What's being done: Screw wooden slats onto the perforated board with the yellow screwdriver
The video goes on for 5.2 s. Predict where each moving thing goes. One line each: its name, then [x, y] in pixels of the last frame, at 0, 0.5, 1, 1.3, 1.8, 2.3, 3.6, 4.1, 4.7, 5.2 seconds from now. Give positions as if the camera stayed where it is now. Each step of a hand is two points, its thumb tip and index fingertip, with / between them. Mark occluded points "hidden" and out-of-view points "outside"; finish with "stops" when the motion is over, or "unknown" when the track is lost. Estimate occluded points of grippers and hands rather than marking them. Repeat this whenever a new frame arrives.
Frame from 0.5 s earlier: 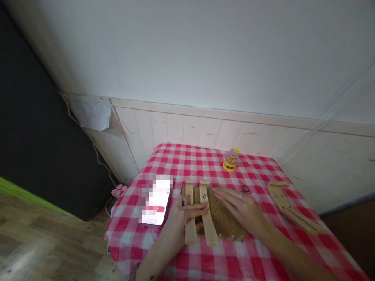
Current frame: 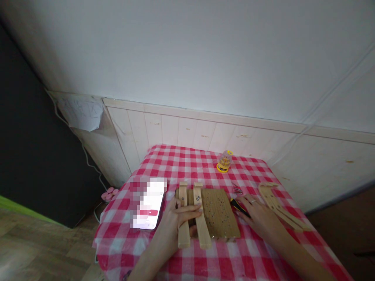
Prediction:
yellow and black screwdriver: [242, 210] [237, 172] [217, 181] [212, 184] [208, 182] [203, 179] [206, 183] [207, 180] [209, 182] [206, 183]
right hand: [238, 204]/[233, 201] [235, 172]/[235, 167] [217, 181]/[218, 174] [212, 185]/[212, 177] [206, 182]/[208, 177] [201, 178]/[198, 168] [214, 177]/[206, 176] [217, 175]/[203, 173] [209, 181]/[205, 178] [212, 180]/[203, 181]

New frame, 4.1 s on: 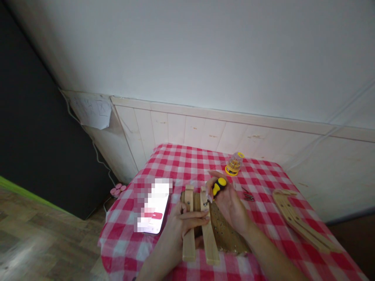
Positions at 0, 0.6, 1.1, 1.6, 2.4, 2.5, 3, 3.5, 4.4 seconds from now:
right hand: [228, 182]/[211, 178] [219, 188]/[214, 183] [222, 187]/[212, 186] [224, 181]/[206, 180] [221, 181]/[206, 177] [224, 179]/[209, 177] [219, 185]/[211, 182] [219, 189]/[209, 184] [223, 186]/[216, 182]

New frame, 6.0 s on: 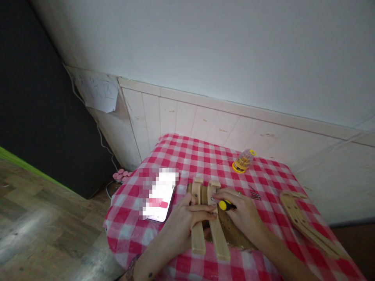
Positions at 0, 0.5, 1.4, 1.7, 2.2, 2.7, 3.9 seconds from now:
yellow and black screwdriver: [227, 206] [221, 212] [223, 213] [224, 212] [225, 210] [224, 209] [219, 206]

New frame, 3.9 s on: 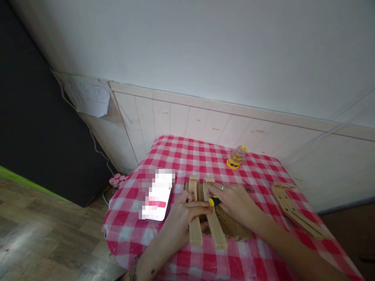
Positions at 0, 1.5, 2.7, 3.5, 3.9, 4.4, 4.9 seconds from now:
yellow and black screwdriver: [216, 201] [218, 192] [229, 189] [239, 174] [233, 174] [230, 176] [228, 176]
right hand: [223, 194]/[209, 194] [212, 196]/[211, 200] [214, 187]/[223, 197] [237, 165]/[229, 173] [241, 164]/[226, 171] [240, 168]/[225, 172] [238, 168]/[224, 172]

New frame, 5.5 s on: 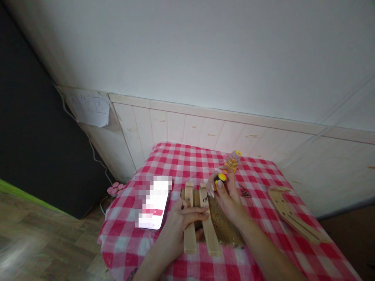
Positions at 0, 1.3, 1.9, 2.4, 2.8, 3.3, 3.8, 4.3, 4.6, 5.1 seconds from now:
yellow and black screwdriver: [219, 182] [213, 187] [216, 183] stops
right hand: [217, 179]/[214, 172] [217, 182]/[210, 179] [225, 176]/[208, 176] [219, 180]/[210, 177] unknown

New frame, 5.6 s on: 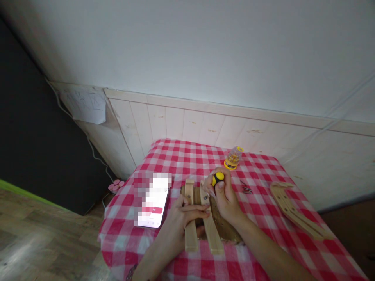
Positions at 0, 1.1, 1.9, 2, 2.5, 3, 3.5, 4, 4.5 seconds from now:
right hand: [219, 181]/[211, 178] [226, 173]/[210, 174] [225, 173]/[206, 173] [222, 176]/[208, 176] [226, 173]/[207, 174] unknown

